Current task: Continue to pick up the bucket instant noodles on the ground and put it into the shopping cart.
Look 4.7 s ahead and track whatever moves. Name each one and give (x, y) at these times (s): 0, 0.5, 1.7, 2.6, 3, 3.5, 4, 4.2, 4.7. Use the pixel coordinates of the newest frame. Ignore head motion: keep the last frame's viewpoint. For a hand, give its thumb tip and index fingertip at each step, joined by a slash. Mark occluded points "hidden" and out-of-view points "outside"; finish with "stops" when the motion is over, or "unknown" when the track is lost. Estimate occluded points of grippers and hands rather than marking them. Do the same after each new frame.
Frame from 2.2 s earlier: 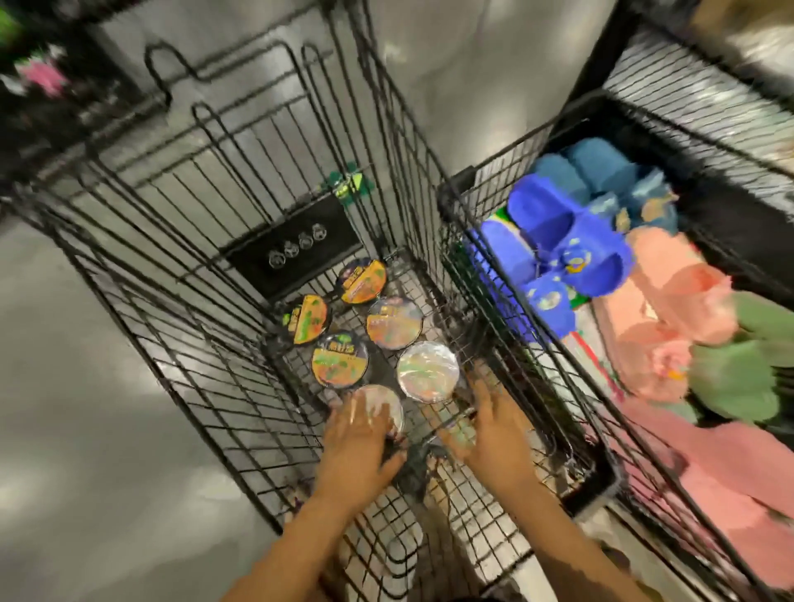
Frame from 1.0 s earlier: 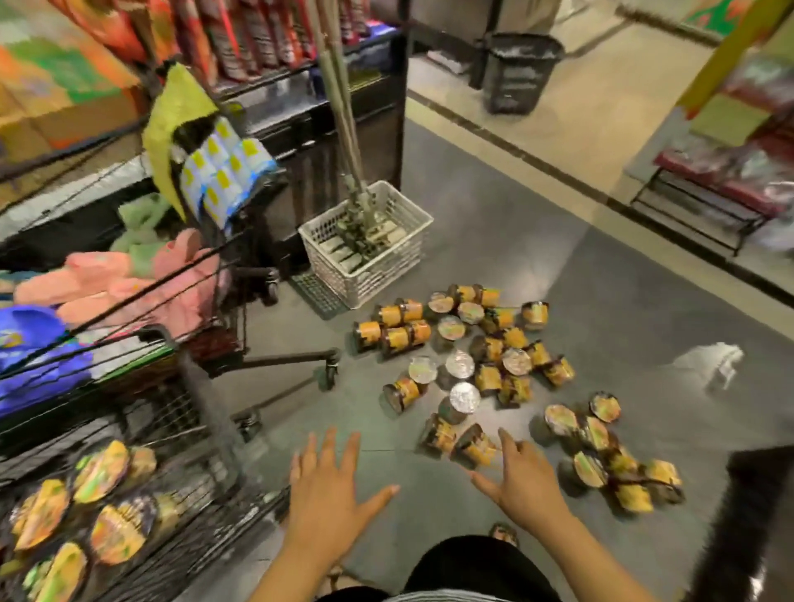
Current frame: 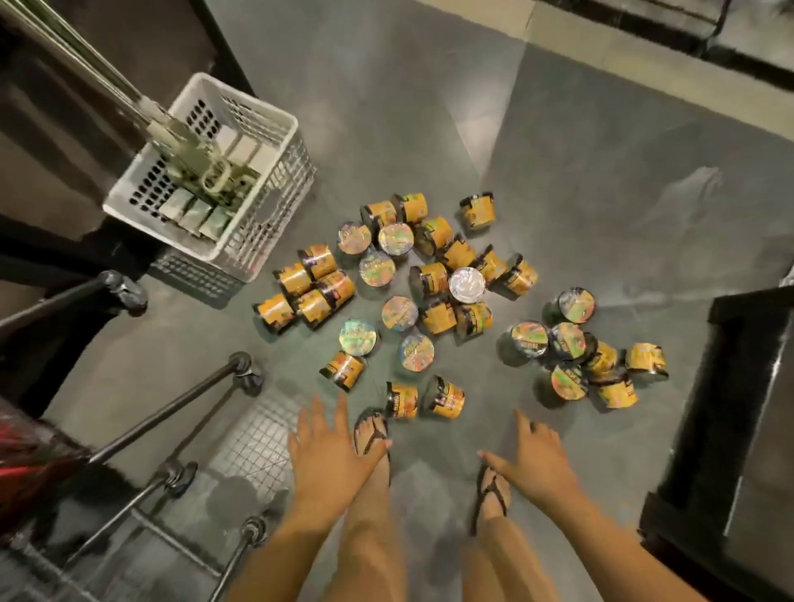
yellow noodle cup with green label: (357, 338) (357, 338) (321, 293) outside outside outside outside outside outside
yellow noodle cup with red label: (417, 354) (417, 354) (413, 294) (445, 550) outside outside outside outside outside
left hand: (389, 434)/(338, 386) (374, 364)/(343, 335) (356, 313)/(287, 253) outside outside unknown
right hand: (477, 445)/(519, 400) (398, 367)/(435, 340) (382, 314)/(429, 261) outside/(431, 492) outside outside outside outside outside

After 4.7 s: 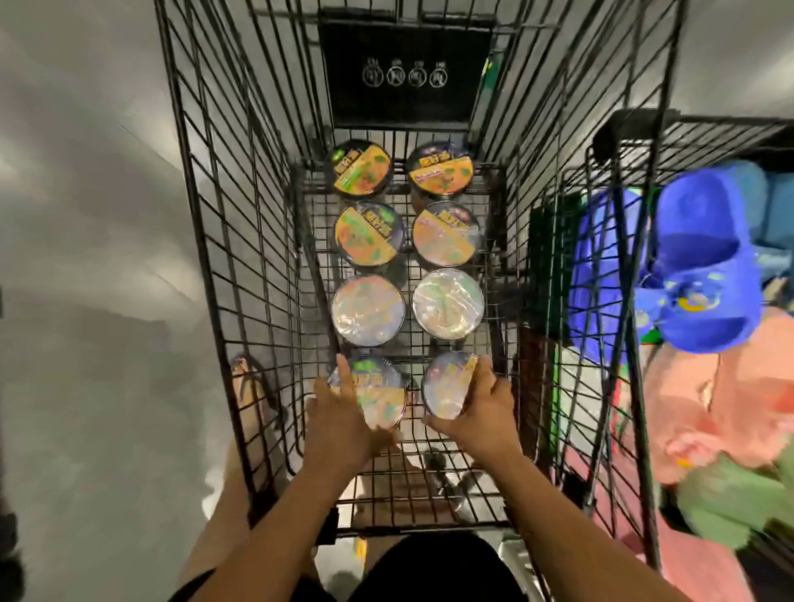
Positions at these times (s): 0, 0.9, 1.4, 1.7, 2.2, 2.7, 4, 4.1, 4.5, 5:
yellow noodle cup with green label: (368, 392) (370, 378) (373, 379) (380, 378) stops
left hand: (407, 431)/(335, 352) (402, 425)/(339, 351) (383, 452)/(365, 353) (363, 459)/(389, 367) outside outside outside outside outside outside
right hand: (422, 419)/(489, 355) (418, 421)/(491, 354) (439, 442)/(537, 399) (417, 512)/(516, 523) outside outside outside outside outside outside

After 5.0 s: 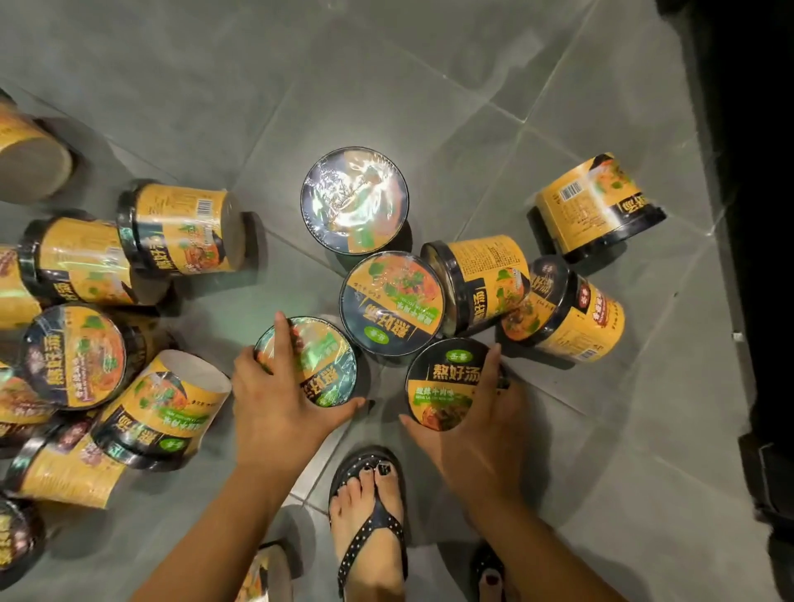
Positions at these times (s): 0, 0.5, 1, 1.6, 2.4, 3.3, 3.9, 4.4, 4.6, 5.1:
yellow noodle cup with green label: (306, 361) (156, 521) hidden hidden hidden hidden hidden hidden hidden hidden
yellow noodle cup with green label: (452, 385) (641, 478) hidden hidden hidden hidden hidden hidden hidden hidden
left hand: (364, 403)/(275, 314) outside/(24, 384) unknown
right hand: (399, 417)/(502, 344) outside/(754, 345) unknown

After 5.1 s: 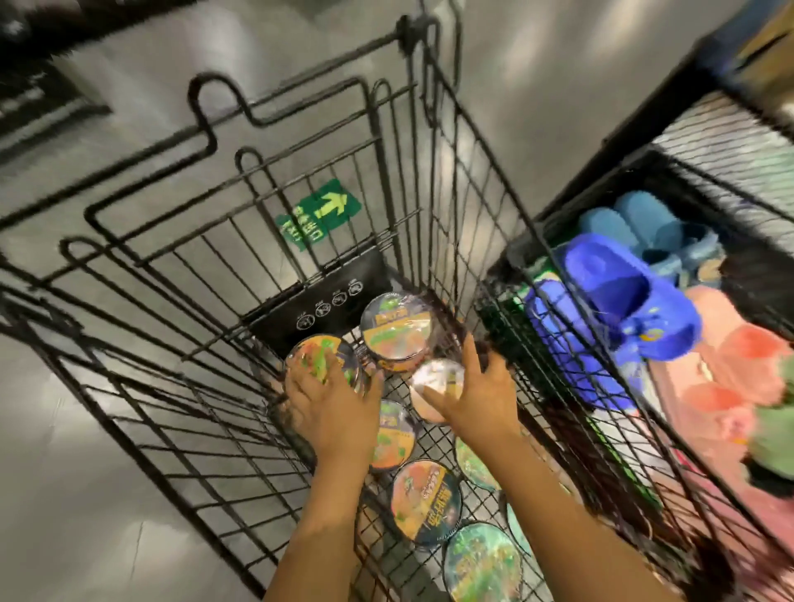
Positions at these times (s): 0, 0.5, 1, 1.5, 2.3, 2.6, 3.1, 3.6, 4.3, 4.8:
left hand: (379, 370)/(324, 348) outside/(576, 581) outside outside outside outside outside outside outside unknown
right hand: (418, 386)/(473, 335) outside outside outside outside outside outside outside outside unknown

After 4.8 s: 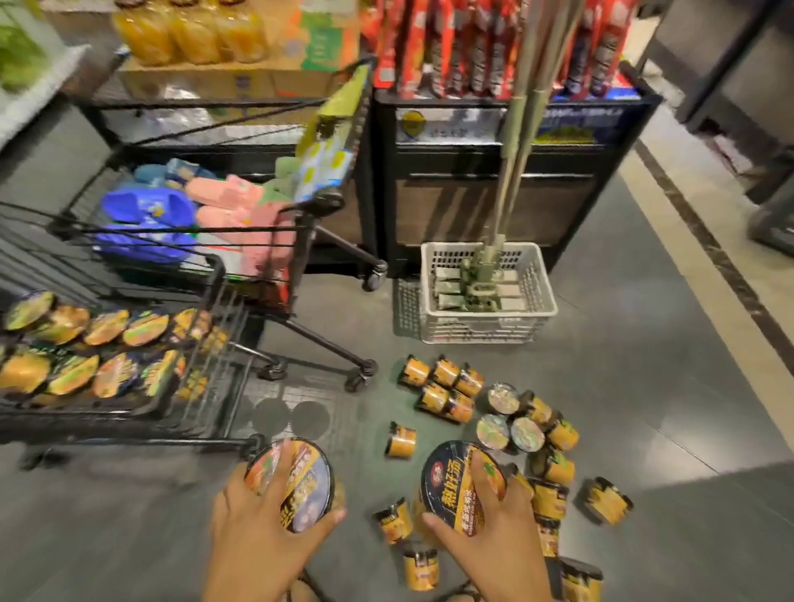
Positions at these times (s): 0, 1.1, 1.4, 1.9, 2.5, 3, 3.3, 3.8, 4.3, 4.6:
yellow noodle cup with red label: (292, 484) outside outside (39, 350) (38, 355) (38, 355) (38, 355) hidden hidden hidden
yellow noodle cup with red label: (463, 487) (39, 290) (53, 269) (81, 303) (85, 303) (85, 303) (85, 303) hidden hidden hidden
left hand: (348, 514)/(294, 443) outside outside (68, 330)/(10, 351) (36, 330)/(17, 347) (103, 374)/(110, 378) (217, 419)/(223, 405) (413, 540)/(382, 523) (488, 574)/(477, 514) (484, 545)/(485, 495)
right hand: (437, 520)/(493, 442) outside/(53, 261) (21, 283)/(57, 254) (63, 319)/(77, 292) (81, 325)/(98, 283) (133, 366)/(193, 341) (251, 417)/(319, 409) outside outside (503, 571)/(536, 589)

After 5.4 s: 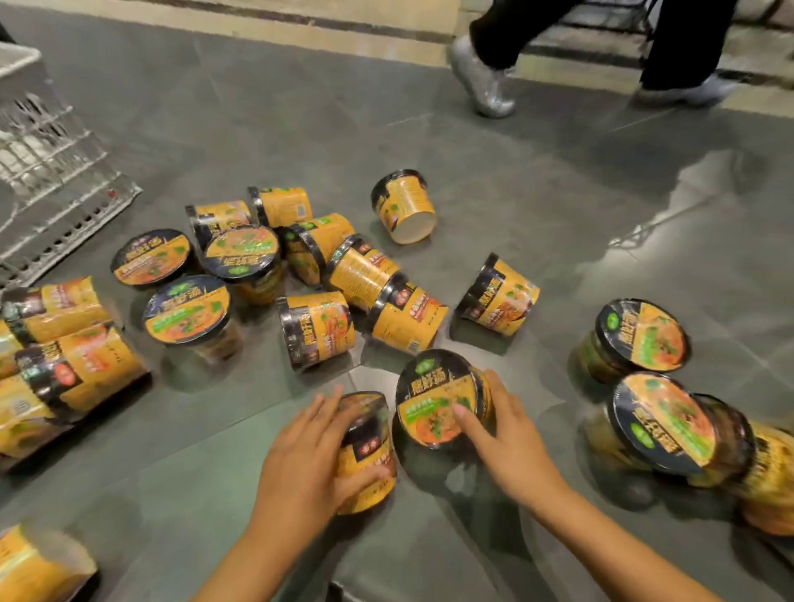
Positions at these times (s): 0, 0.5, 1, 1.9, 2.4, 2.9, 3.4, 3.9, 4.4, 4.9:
yellow noodle cup with red label: (361, 452) (365, 476) (389, 493) (304, 583) outside hidden hidden hidden hidden hidden
yellow noodle cup with green label: (442, 400) (486, 395) (486, 393) (523, 501) outside hidden hidden hidden hidden hidden
left hand: (391, 464)/(361, 412) (405, 541)/(381, 462) (441, 549)/(390, 415) unknown
right hand: (454, 403)/(476, 368) (453, 429)/(527, 354) (453, 429)/(512, 350) unknown

